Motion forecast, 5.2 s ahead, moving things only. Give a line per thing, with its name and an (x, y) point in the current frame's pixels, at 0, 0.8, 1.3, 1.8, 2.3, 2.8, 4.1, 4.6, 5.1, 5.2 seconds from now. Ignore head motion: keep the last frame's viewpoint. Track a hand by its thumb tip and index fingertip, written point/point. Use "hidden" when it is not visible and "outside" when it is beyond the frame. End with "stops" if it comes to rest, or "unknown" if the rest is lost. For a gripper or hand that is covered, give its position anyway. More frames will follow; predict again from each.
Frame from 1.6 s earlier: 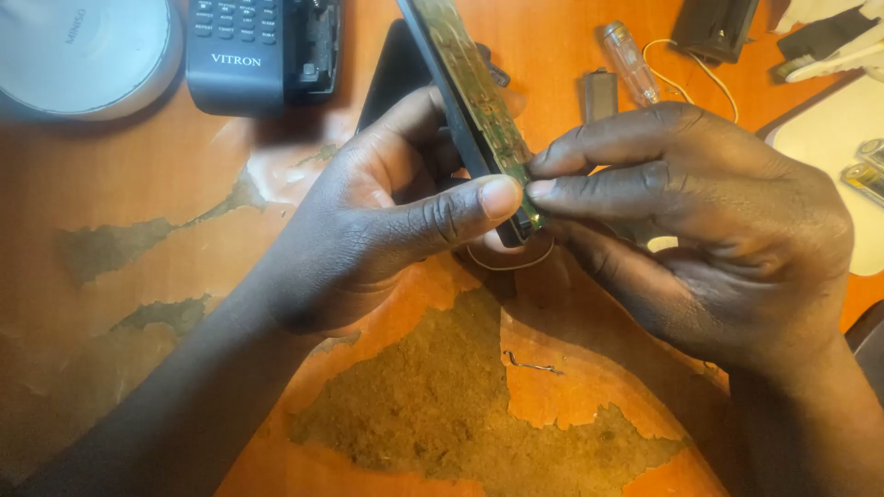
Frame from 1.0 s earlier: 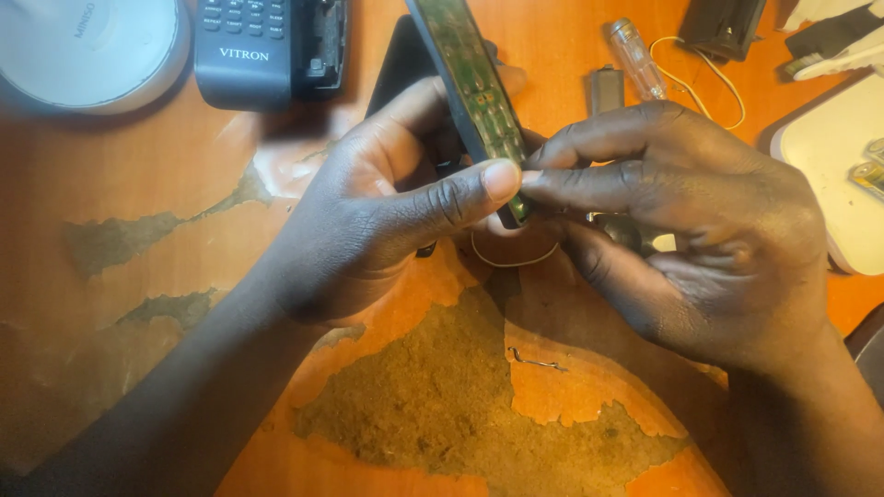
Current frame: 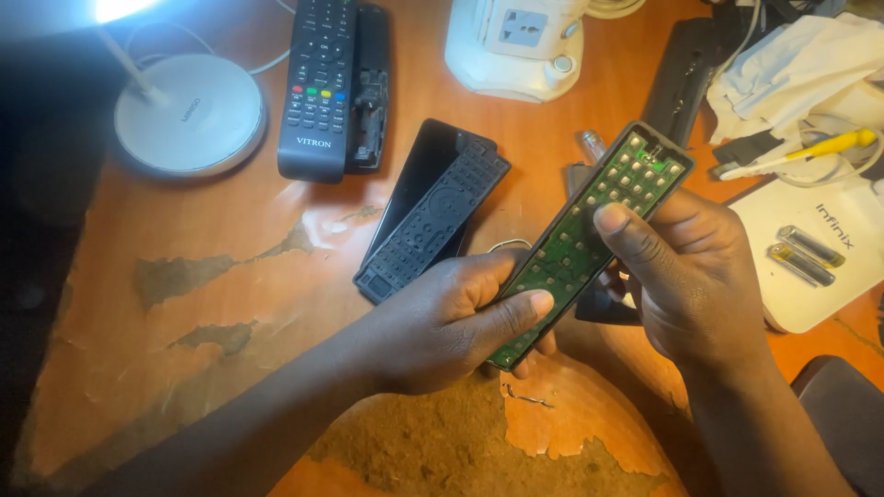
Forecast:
remote back shell with green circuit board: (587, 246) (438, 162) (434, 191) (430, 208) (437, 225) (486, 225) (503, 235) (503, 239) (512, 242) (514, 242)
black remote front cover with buttons: (432, 224) (432, 224) (440, 226) (442, 236) (447, 254) (475, 260) (554, 225) (525, 230) (526, 240) (529, 242)
left hand: (549, 297)/(545, 321) (394, 201)/(397, 204) (400, 230)/(400, 218) (438, 269)/(397, 233) (448, 289)/(413, 260) (482, 284)/(457, 281) (503, 243)/(543, 228) (516, 254)/(542, 238) (527, 262)/(547, 230) (532, 263)/(548, 225)
right hand: (607, 214)/(582, 189) (562, 230)/(557, 227) (535, 258)/(528, 261) (521, 275)/(514, 283) (481, 302)/(447, 288) (495, 274)/(474, 273) (567, 267)/(559, 174) (534, 297)/(540, 189) (529, 299)/(534, 189) (533, 298)/(531, 187)

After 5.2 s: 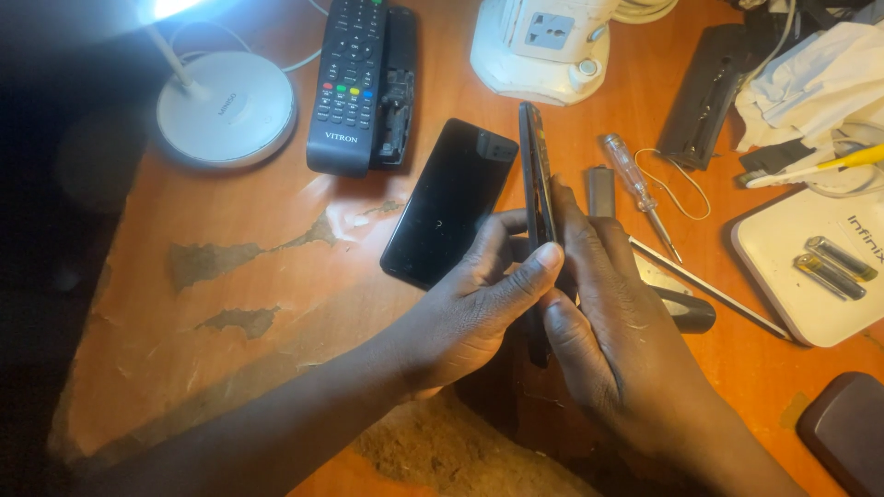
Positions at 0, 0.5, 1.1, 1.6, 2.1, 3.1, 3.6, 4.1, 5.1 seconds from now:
remote back shell with green circuit board: (532, 235) (527, 234) (603, 263) (578, 268) (582, 284) (578, 291) (589, 288) (566, 237) (549, 215)
black remote front cover with buttons: (547, 232) (541, 230) (600, 258) (578, 264) (582, 281) (578, 288) (591, 284) (569, 230) (554, 215)
left hand: (549, 255)/(565, 221) (547, 247)/(567, 237) (559, 277)/(570, 287) (550, 265)/(503, 298) (553, 270)/(507, 312) (395, 382)/(431, 331) (559, 277)/(495, 308) (531, 229)/(481, 281) (542, 248)/(527, 222)
right hand: (549, 290)/(550, 182) (559, 264)/(552, 179) (643, 190)/(593, 149) (703, 184)/(655, 216) (677, 187)/(683, 258) (671, 197)/(661, 256) (707, 165)/(713, 255) (549, 277)/(589, 342) (534, 296)/(534, 349)

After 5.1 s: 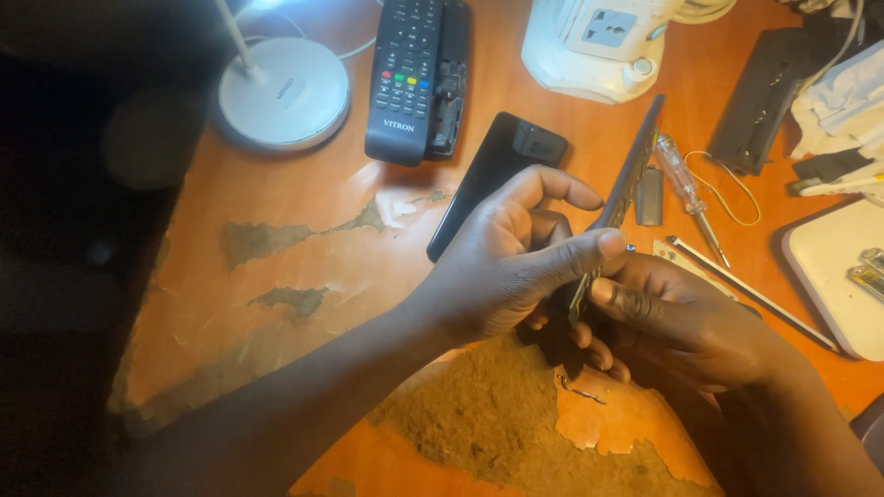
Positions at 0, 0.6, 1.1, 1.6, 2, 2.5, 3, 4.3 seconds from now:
remote back shell with green circuit board: (615, 210) (644, 211) (651, 239) (632, 245) (566, 148) (548, 182) (552, 189) (524, 179)
black remote front cover with buttons: (620, 210) (648, 214) (654, 244) (634, 245) (561, 146) hidden hidden hidden
blue and black battery: (633, 286) (633, 286) (633, 286) (633, 286) (633, 286) hidden hidden (577, 277)
left hand: (614, 240)/(590, 216) (632, 298)/(624, 222) (592, 282)/(622, 238) (571, 261)/(581, 245) (556, 226)/(554, 196) (507, 143)/(595, 196) (523, 153)/(598, 212) (532, 166)/(569, 180)
right hand: (592, 290)/(584, 343) (611, 300)/(574, 319) (761, 190)/(727, 179) (733, 190)/(713, 201) (724, 187)/(704, 198) (613, 280)/(608, 266) (635, 258)/(612, 263) (588, 295)/(610, 296)

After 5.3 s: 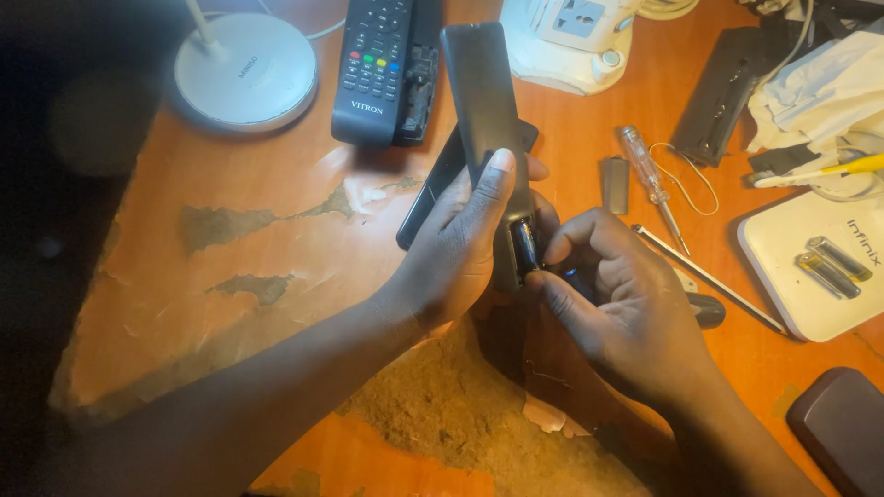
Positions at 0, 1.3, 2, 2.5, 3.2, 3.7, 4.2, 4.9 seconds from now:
remote back shell with green circuit board: (492, 152) (513, 149) (531, 176) (515, 158) (511, 112) (544, 145) (510, 184) (588, 217)
black remote front cover with buttons: hidden hidden hidden hidden hidden (541, 145) (512, 180) (585, 212)
black smartphone: (445, 186) (445, 186) (445, 186) (445, 186) (445, 186) (445, 186) (445, 186) (623, 178)
blue and black battery: (526, 246) (538, 245) hidden hidden (501, 230) hidden hidden hidden
blue and black battery: (573, 277) (621, 254) (554, 252) (532, 252) (515, 228) hidden hidden hidden
left hand: (500, 155)/(541, 177) (534, 263)/(566, 172) (537, 278)/(578, 206) (522, 264)/(562, 178) (516, 217)/(535, 155) (557, 232)/(530, 190) (499, 243)/(455, 183) (618, 286)/(571, 239)
right hand: (535, 279)/(555, 270) (572, 258)/(597, 257) (542, 266)/(558, 231) (546, 253)/(535, 229) (534, 269)/(507, 252) (583, 235)/(583, 179) (563, 239)/(554, 197) (680, 196)/(564, 168)

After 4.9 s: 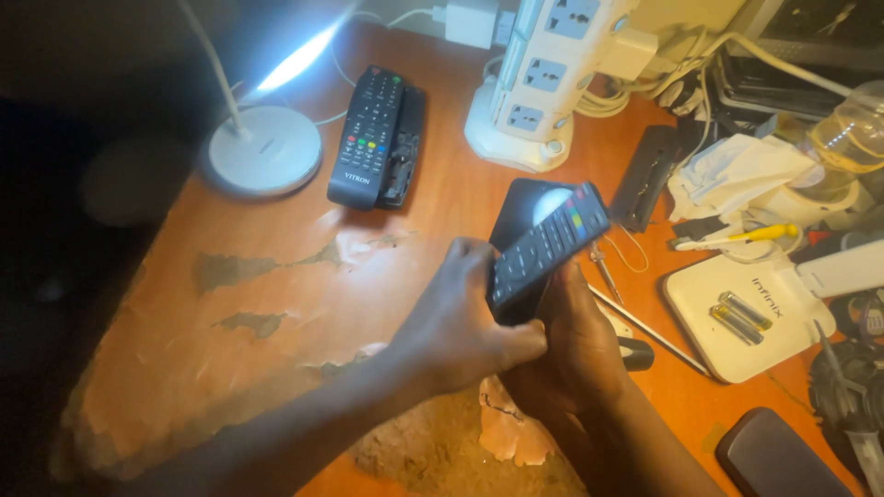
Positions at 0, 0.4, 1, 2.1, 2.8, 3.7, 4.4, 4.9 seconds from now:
remote back shell with green circuit board: (519, 271) (519, 281) (425, 221) (457, 234) (448, 226) (442, 203) hidden hidden
black remote front cover with buttons: (517, 266) (516, 277) hidden hidden hidden (442, 200) hidden hidden
black smartphone: (532, 242) (534, 238) (508, 258) (524, 258) (510, 262) (541, 250) (500, 311) (485, 313)
left hand: (539, 325)/(510, 288) (552, 328)/(521, 289) (469, 273)/(437, 261) (460, 302)/(442, 289) (458, 297)/(448, 277) (455, 233)/(456, 193) (462, 245)/(487, 222) (477, 265)/(488, 215)
right hand: (567, 255)/(495, 233) (576, 267)/(504, 260) (508, 318)/(498, 240) (527, 285)/(522, 228) (516, 298)/(497, 229) (573, 295)/(500, 276) (509, 413)/(487, 285) (476, 418)/(441, 309)

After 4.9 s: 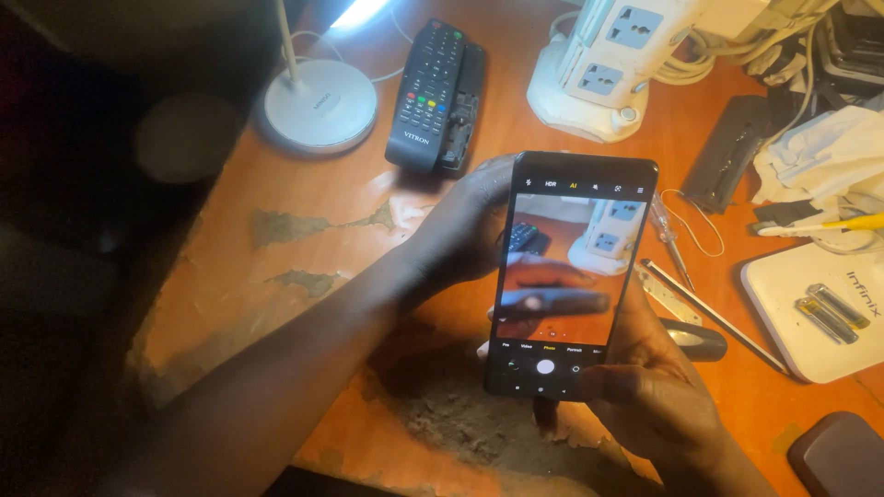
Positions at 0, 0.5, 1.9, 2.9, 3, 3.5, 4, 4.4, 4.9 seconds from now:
black smartphone: (566, 276) (567, 278) outside outside outside outside (599, 485) outside outside
left hand: (546, 230)/(565, 175) (556, 246)/(571, 163) (645, 348)/(667, 331) (636, 361)/(661, 343) (637, 364)/(661, 343) (645, 364)/(688, 336) (655, 421)/(695, 371) (665, 439)/(707, 401) (666, 451)/(717, 411)
right hand: (562, 382)/(519, 268) (573, 379)/(544, 255) outside/(627, 458) outside outside outside (625, 480)/(658, 487) outside outside

